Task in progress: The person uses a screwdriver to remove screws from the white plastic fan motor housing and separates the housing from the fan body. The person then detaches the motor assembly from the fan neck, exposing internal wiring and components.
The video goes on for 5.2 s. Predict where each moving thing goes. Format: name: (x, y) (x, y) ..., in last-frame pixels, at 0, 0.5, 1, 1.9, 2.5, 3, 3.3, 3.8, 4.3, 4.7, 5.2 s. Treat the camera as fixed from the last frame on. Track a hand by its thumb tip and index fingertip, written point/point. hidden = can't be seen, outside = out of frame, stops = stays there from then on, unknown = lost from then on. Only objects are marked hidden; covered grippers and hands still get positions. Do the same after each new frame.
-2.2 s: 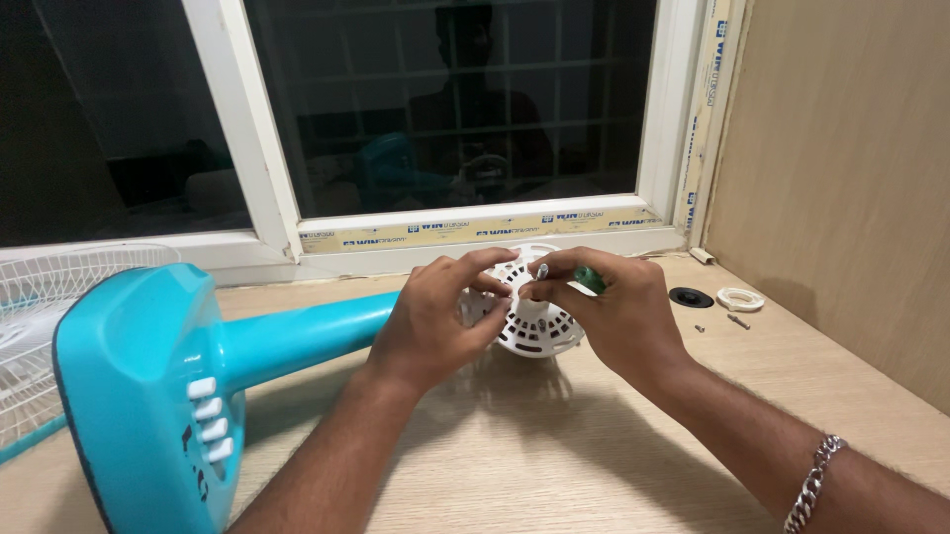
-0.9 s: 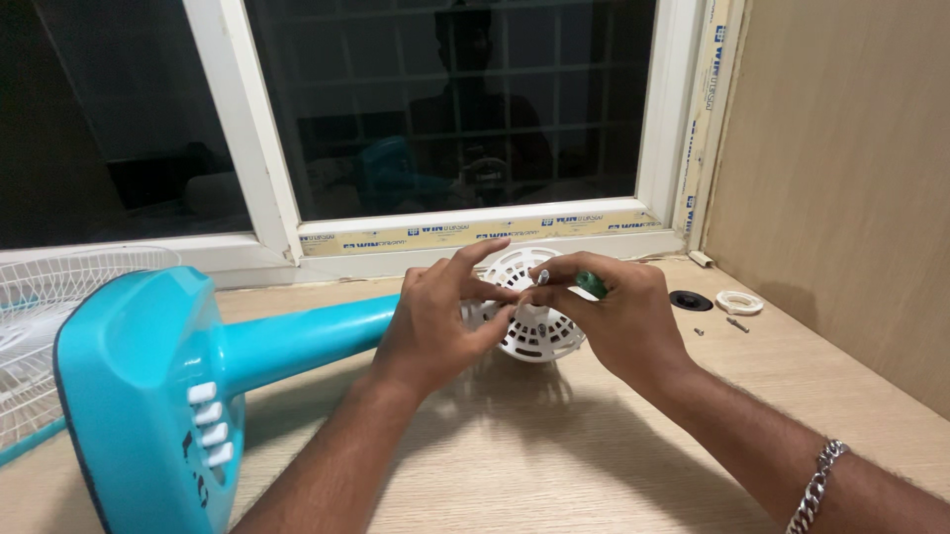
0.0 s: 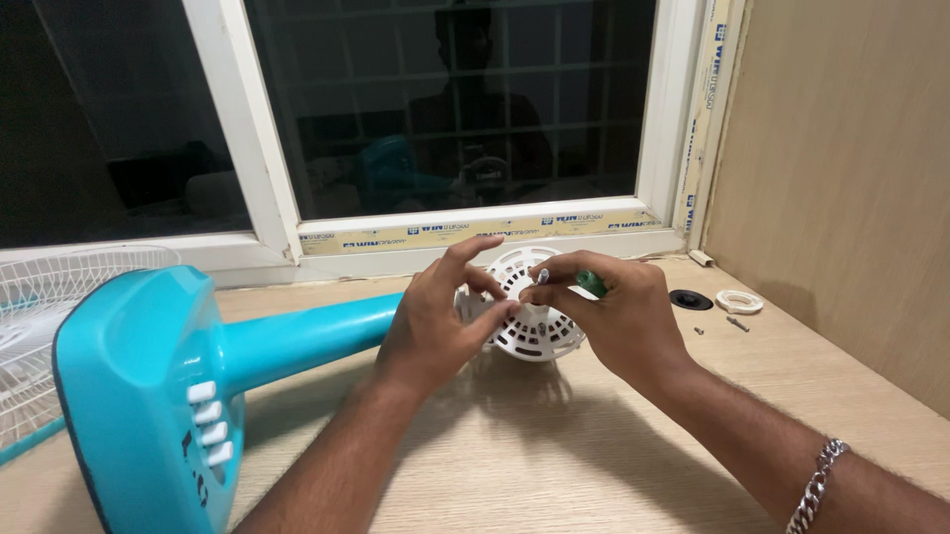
green screwdriver: (589, 282) (592, 283) (591, 288) (631, 273) (577, 243) (552, 256) (552, 258) (544, 264) (550, 263) (554, 250) (549, 251)
left hand: (516, 312)/(498, 235) (514, 314)/(496, 233) (515, 312)/(496, 226) (548, 379)/(494, 252) (547, 365)/(493, 254) (549, 360)/(500, 251) (546, 362)/(500, 253) stops
right hand: (542, 298)/(540, 274) (541, 296)/(540, 273) (540, 299)/(539, 275) (676, 210)/(630, 236) (563, 256)/(550, 246) (531, 269)/(541, 261) (527, 273)/(544, 260) (521, 298)/(541, 218) (536, 283)/(537, 257) (538, 258)/(542, 251) (533, 264)/(539, 252)

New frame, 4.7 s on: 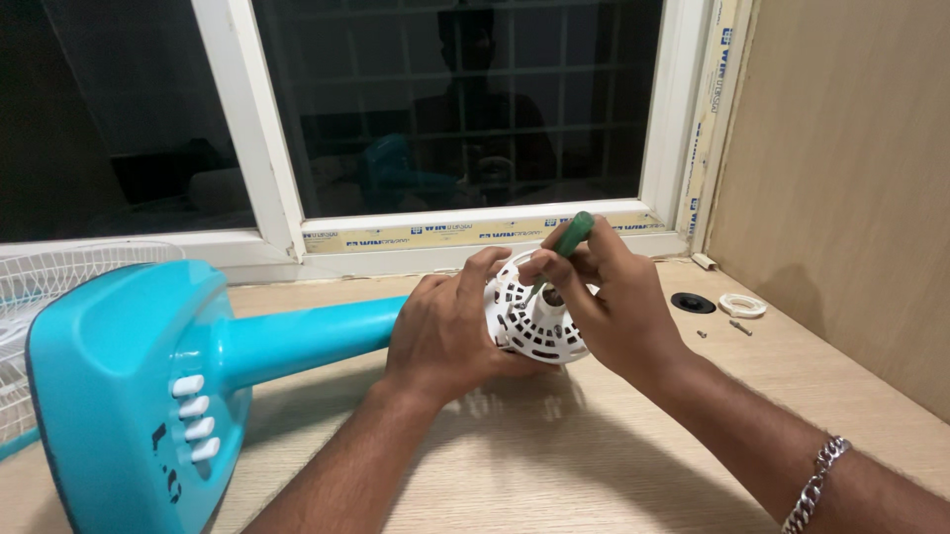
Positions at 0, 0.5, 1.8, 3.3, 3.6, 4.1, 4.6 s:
green screwdriver: (561, 249) (556, 250) (543, 271) (525, 270) (528, 270) (515, 267) (497, 267)
right hand: (545, 258)/(549, 251) (540, 263)/(546, 252) (544, 284)/(533, 227) (533, 269)/(519, 241) (532, 268)/(514, 248) (520, 262)/(498, 232) (494, 279)/(469, 251)

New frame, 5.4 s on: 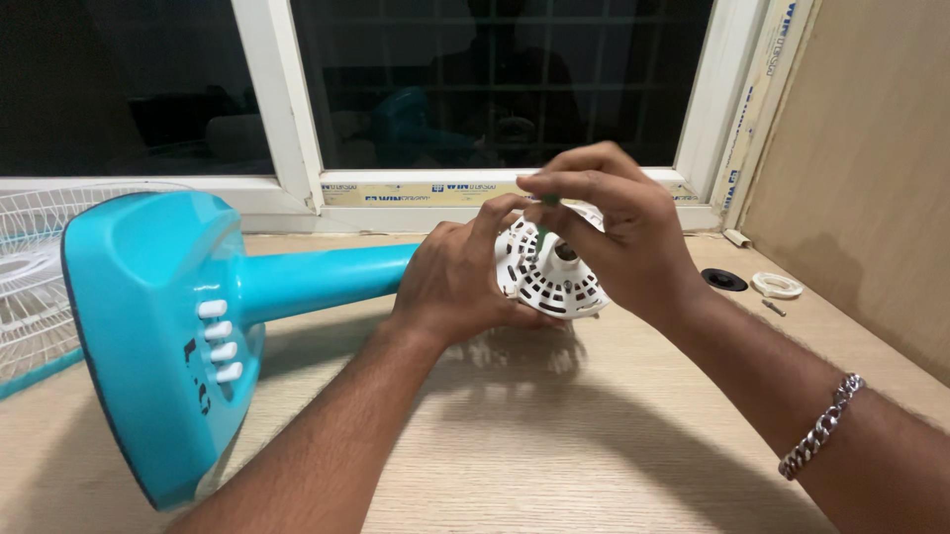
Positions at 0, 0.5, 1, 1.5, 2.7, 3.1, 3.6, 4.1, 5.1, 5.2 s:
teal table fan body with motor: (297, 282) (297, 282) (296, 280) (299, 279) (303, 275) (310, 275) (319, 265) (321, 251) (345, 233) (344, 233)
green screwdriver: (543, 227) (554, 210) (550, 223) (560, 211) (689, 213) (643, 257) (627, 269) (633, 272) (638, 273) (641, 276)
left hand: (551, 325)/(524, 203) (553, 326)/(525, 202) (553, 327)/(519, 205) (556, 326)/(528, 209) (559, 347)/(533, 212) (548, 370)/(546, 226) (526, 362)/(545, 224) (462, 331)/(445, 319) (446, 235)/(451, 256) (443, 240)/(451, 257)
right hand: (535, 216)/(522, 180) (549, 224)/(535, 176) (557, 221)/(533, 175) (540, 223)/(534, 180) (683, 146)/(667, 167) (596, 280)/(611, 281) (575, 300)/(601, 299) (585, 289)/(598, 288) (592, 288)/(601, 282) (595, 288)/(604, 282)

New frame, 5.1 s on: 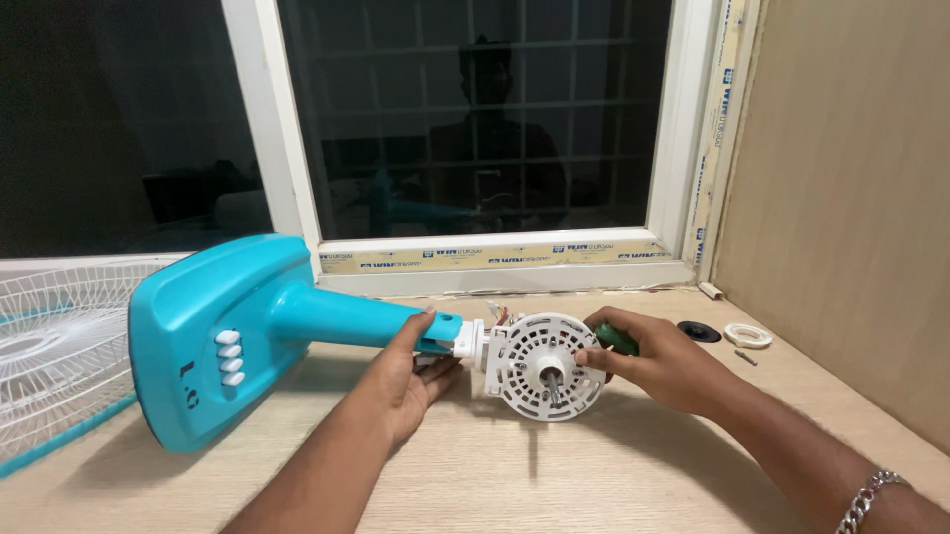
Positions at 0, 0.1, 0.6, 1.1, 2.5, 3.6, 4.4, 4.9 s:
teal table fan body with motor: (334, 317) (334, 318) (335, 320) (335, 320) (339, 321) (295, 309) (380, 334) (318, 316)
left hand: (431, 312)/(438, 329) (429, 318)/(438, 330) (428, 316)/(435, 336) (433, 321)/(429, 336) (445, 371)/(447, 358) (434, 296)/(442, 292) (450, 335)/(459, 313) (438, 380)/(452, 306)

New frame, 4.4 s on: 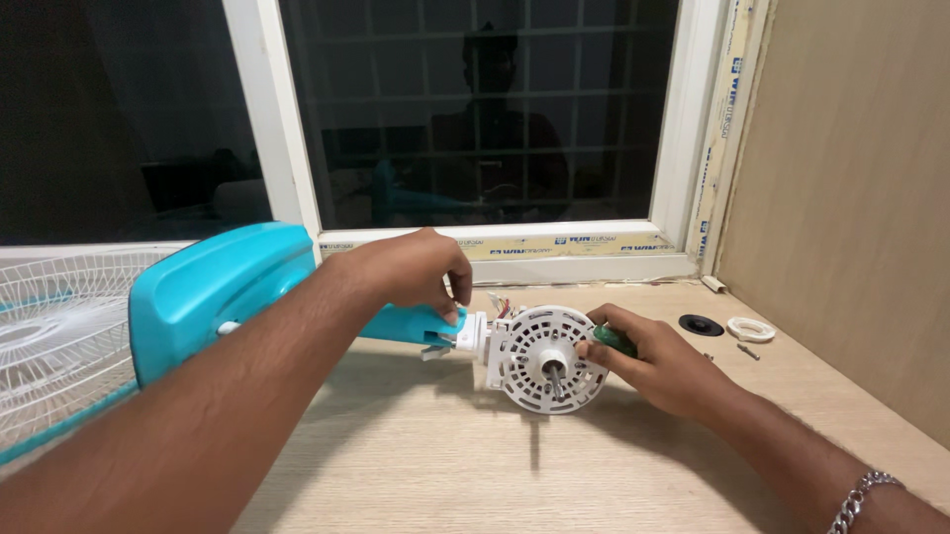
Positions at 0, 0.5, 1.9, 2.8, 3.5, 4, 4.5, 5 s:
teal table fan body with motor: (378, 322) (315, 303) (340, 305) (336, 308) (333, 301) stops
green screwdriver: (613, 338) (612, 340) (630, 306) (475, 254) (481, 261) (470, 267) (471, 268) (474, 283)
left hand: (449, 323)/(459, 302) (437, 369)/(452, 295) (441, 337)/(439, 356) (432, 308)/(455, 324) (435, 306)/(453, 320) stops
right hand: (575, 349)/(582, 342) (573, 349)/(581, 341) (612, 306)/(600, 315) (487, 244)/(479, 246) (486, 258)/(481, 254) (472, 270)/(441, 223) (469, 281)/(443, 215) (465, 298)/(443, 264)

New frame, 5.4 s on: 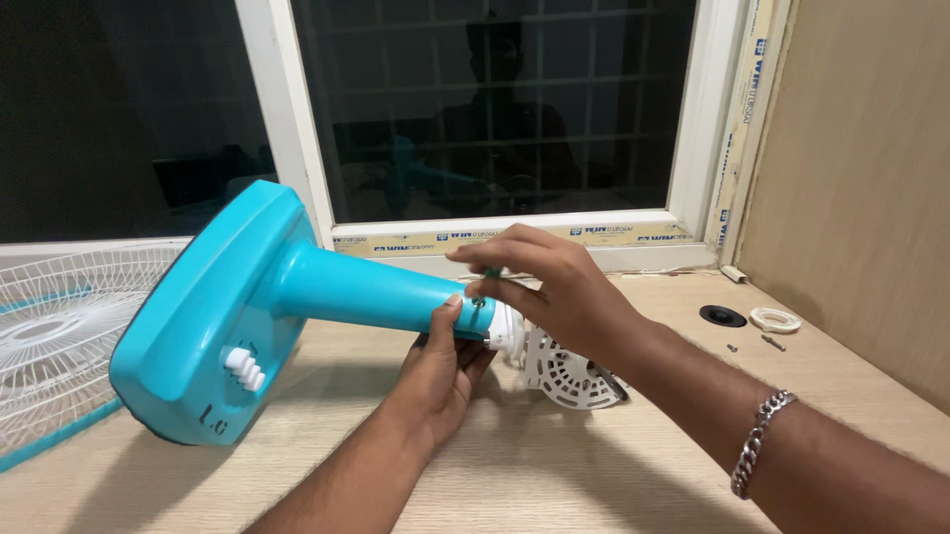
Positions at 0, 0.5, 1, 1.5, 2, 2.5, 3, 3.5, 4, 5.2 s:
teal table fan body with motor: (349, 288) (349, 287) (365, 286) (413, 265) (413, 259) (427, 269) (534, 279) (546, 274) (542, 269) (513, 278)
green screwdriver: (490, 273) (560, 202) (632, 293) (619, 301) (777, 307) (753, 323) (735, 331) (736, 333) (735, 328) (687, 315)
left hand: (456, 296)/(471, 305) (454, 296)/(467, 307) (452, 288)/(472, 314) (468, 276)/(488, 309) (524, 267)/(460, 300) (529, 361)/(497, 280) (454, 375)/(516, 272) (446, 352)/(473, 278) (497, 331)/(492, 318) (455, 304)/(465, 264)
right hand: (472, 297)/(445, 257) (553, 188)/(547, 182) (603, 311)/(614, 324) (597, 327)/(578, 323) (764, 327)/(755, 317) (747, 349)/(751, 344) (728, 358)/(734, 344) (732, 350)/(738, 348) (730, 343)/(733, 336) (660, 348)/(656, 343)

